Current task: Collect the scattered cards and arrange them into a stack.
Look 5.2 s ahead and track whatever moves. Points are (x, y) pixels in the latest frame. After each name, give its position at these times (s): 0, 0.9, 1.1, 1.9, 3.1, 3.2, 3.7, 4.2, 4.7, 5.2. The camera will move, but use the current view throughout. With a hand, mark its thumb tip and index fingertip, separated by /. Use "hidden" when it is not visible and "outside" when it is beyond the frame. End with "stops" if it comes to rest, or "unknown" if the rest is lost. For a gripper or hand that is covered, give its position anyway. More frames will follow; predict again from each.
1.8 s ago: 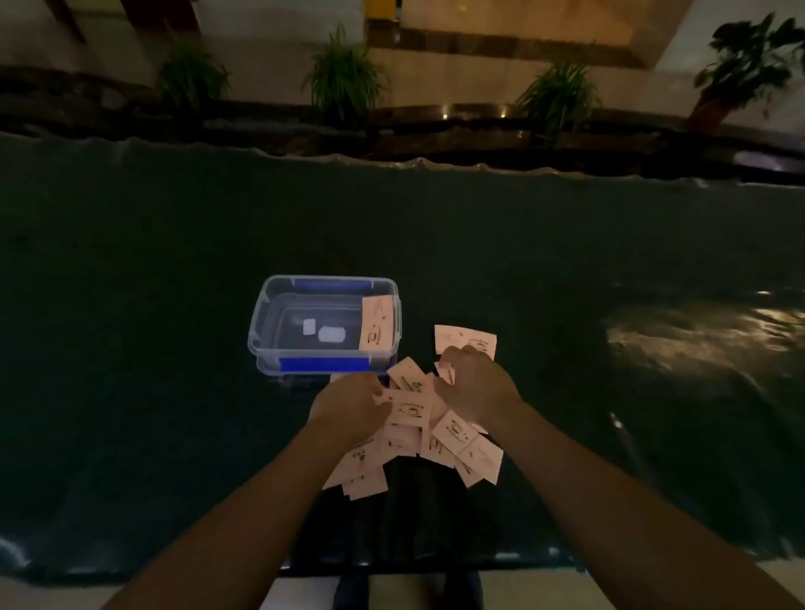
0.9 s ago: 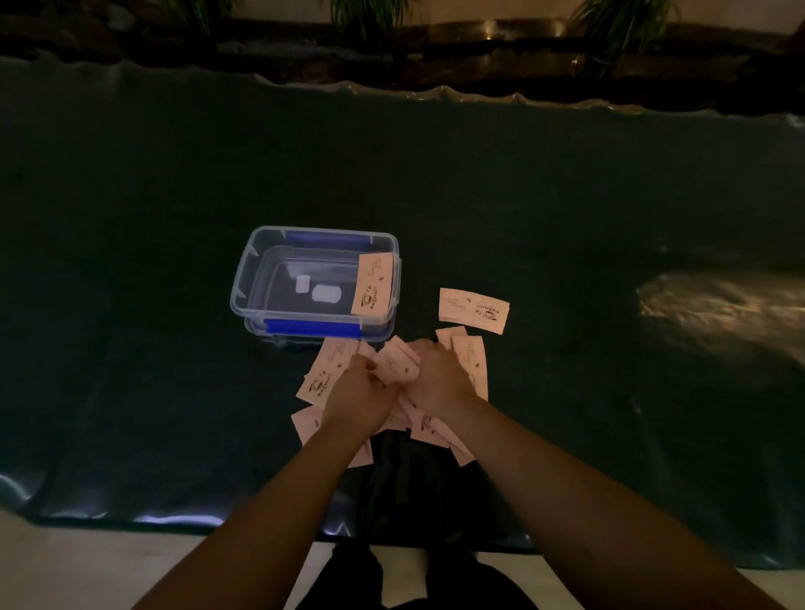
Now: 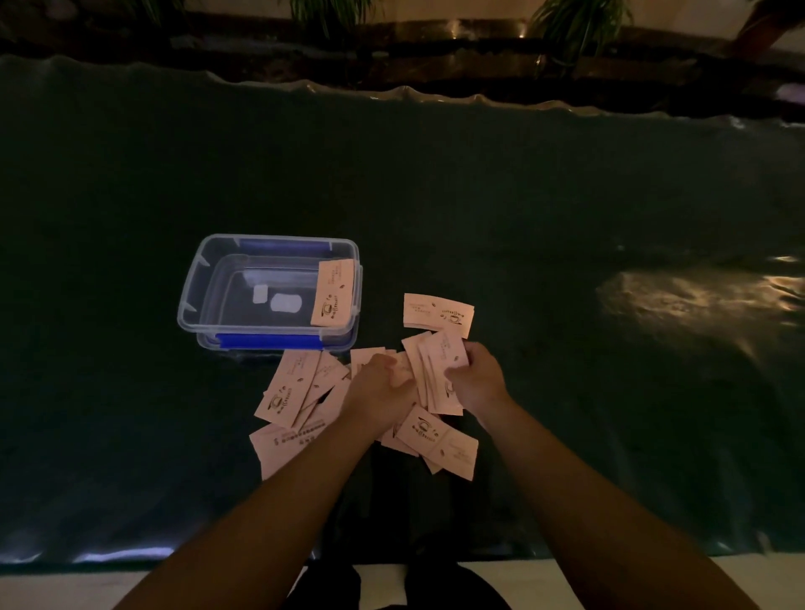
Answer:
stack of pink cards: (439, 370) (448, 375) (474, 380) (465, 433) (456, 424) (459, 425) (453, 423) (467, 422) (454, 406) (445, 402)
left hand: (408, 383)/(409, 388) (437, 400)/(441, 380) (434, 449)/(442, 405) (432, 459)/(427, 412) (400, 419)/(409, 416) (399, 414)/(406, 411) (429, 413)/(438, 420) (411, 419)/(405, 385) (426, 390)/(421, 374) (439, 401)/(431, 373)
right hand: (448, 370)/(452, 347) (450, 381)/(460, 354) (477, 382)/(490, 357) (467, 436)/(469, 418) (459, 423)/(457, 409) (462, 424)/(459, 410) (454, 414)/(449, 404) (467, 423)/(472, 396) (459, 402)/(465, 379) (440, 395)/(453, 379)

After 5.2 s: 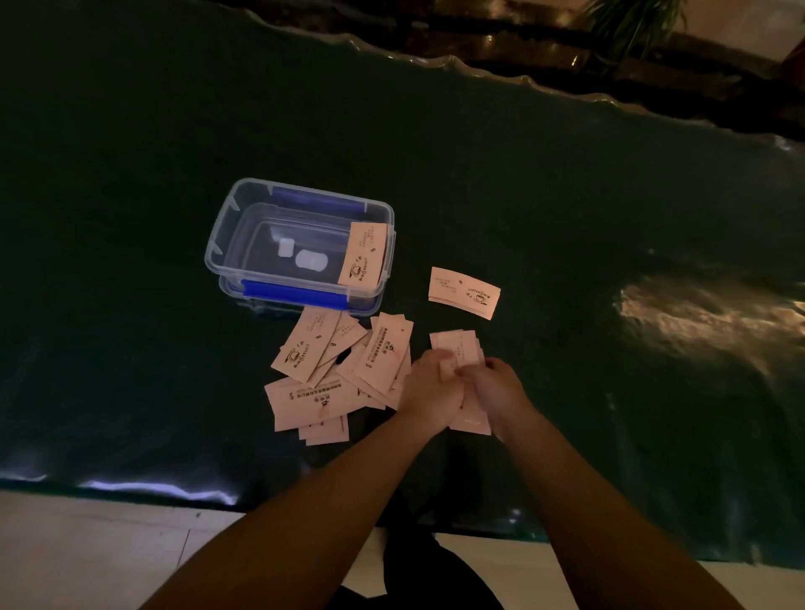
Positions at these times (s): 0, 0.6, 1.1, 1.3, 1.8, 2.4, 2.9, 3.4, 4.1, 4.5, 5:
stack of pink cards: (463, 380) (436, 363) (419, 358) (434, 364) (446, 400) (462, 392) (471, 405) (468, 393) (405, 380) (424, 383) (422, 386)
left hand: (459, 377)/(452, 349) (397, 361)/(370, 336) (413, 382)/(402, 357) (412, 387)/(410, 365) (408, 416)/(394, 400) (395, 398)/(398, 394) (412, 403)/(423, 360) (382, 379)/(374, 356) (392, 372)/(383, 365) (414, 384)/(413, 364) (354, 370)/(304, 334)
right hand: (458, 371)/(471, 359) (439, 357)/(434, 341) (415, 348)/(422, 337) (433, 356)/(439, 341) (446, 395)/(449, 374) (463, 386)/(462, 365) (475, 400)/(472, 380) (471, 389)/(474, 366) (403, 365)/(413, 350) (418, 374)/(431, 353) (420, 375)/(430, 359)

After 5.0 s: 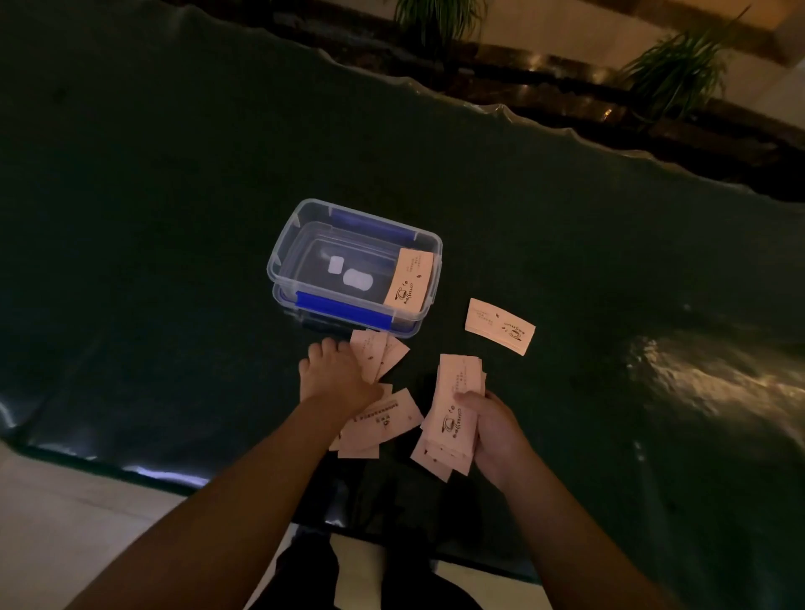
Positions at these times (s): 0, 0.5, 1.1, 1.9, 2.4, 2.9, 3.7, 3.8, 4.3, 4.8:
stack of pink cards: (453, 413) (452, 413) (471, 394) (513, 443) (492, 452) (499, 453) (482, 432) (459, 423) (394, 407) (382, 412)
left hand: (388, 389)/(343, 348) (416, 399)/(402, 394) (454, 394)/(466, 383) (405, 473)/(394, 415) (411, 423)/(414, 408) (423, 428)/(456, 402) (403, 403)/(405, 407) (391, 404)/(391, 401) (344, 396)/(338, 391) (376, 372)/(356, 389)
right hand: (454, 401)/(462, 387) (454, 408)/(455, 393) (474, 376)/(472, 364) (513, 428)/(516, 424) (497, 436)/(498, 429) (504, 441)/(503, 431) (490, 425)/(477, 412) (470, 418)/(458, 401) (401, 394)/(398, 385) (389, 395)/(385, 386)

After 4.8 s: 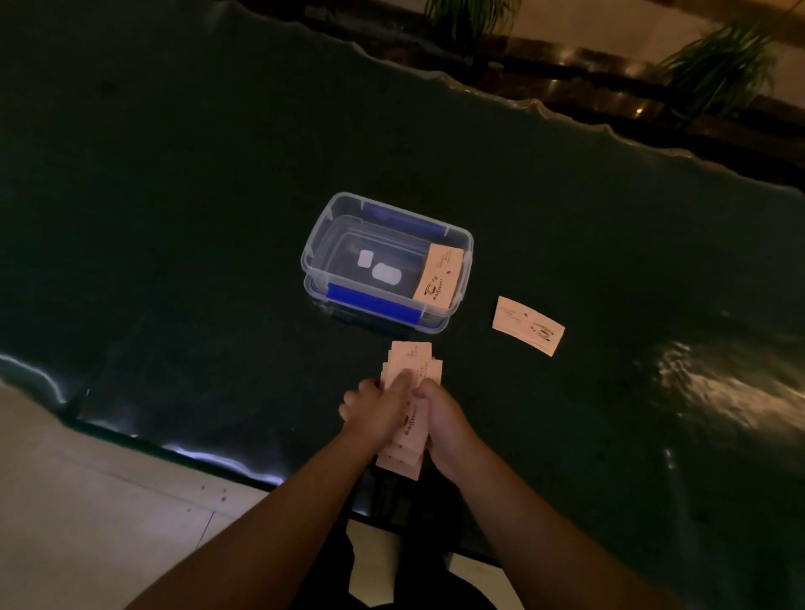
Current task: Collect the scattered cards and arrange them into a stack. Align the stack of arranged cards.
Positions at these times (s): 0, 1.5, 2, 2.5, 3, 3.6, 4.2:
stack of pink cards: (409, 406) (566, 331) (539, 321) (535, 322) (538, 341) (561, 369) (527, 378)
left hand: (404, 366)/(382, 382) (572, 333)/(549, 320) (530, 301)/(509, 307) (534, 308)/(502, 310) (544, 334)/(529, 328) (566, 406)/(567, 343) (542, 429)/(519, 331)
right hand: (417, 390)/(412, 381) (583, 334)/(599, 329) (555, 312)/(557, 326) (565, 319)/(552, 327) (558, 369)/(542, 364) (549, 415)/(560, 351) (520, 419)/(538, 354)

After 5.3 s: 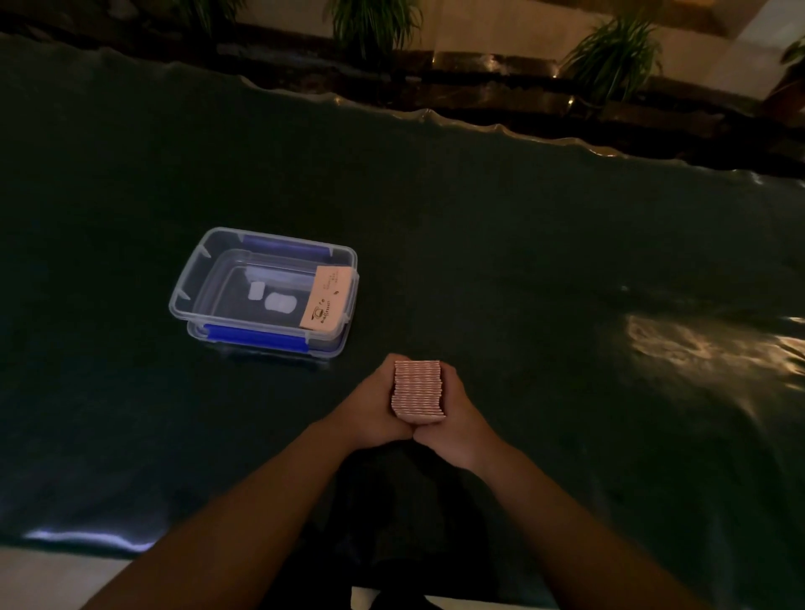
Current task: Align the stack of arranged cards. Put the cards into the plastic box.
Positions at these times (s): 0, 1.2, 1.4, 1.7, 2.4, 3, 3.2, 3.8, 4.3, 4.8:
stack of pink cards: (418, 390) (432, 360) (426, 369) (427, 372) (427, 368) (425, 367) (425, 368) (388, 321) (268, 232) (260, 275)
left hand: (429, 431)/(424, 368) (412, 398)/(404, 336) (411, 407)/(398, 327) (411, 404)/(398, 331) (410, 401)/(392, 324) (412, 398)/(395, 333) (412, 399)/(394, 336) (373, 337)/(368, 295) (256, 223)/(266, 221) (265, 263)/(268, 261)
right hand: (412, 438)/(422, 367) (442, 403)/(465, 328) (442, 406)/(466, 335) (444, 407)/(470, 335) (436, 404)/(467, 339) (433, 398)/(464, 343) (435, 397)/(462, 345) (384, 380)/(401, 330) (267, 245)/(297, 227) (256, 269)/(266, 272)

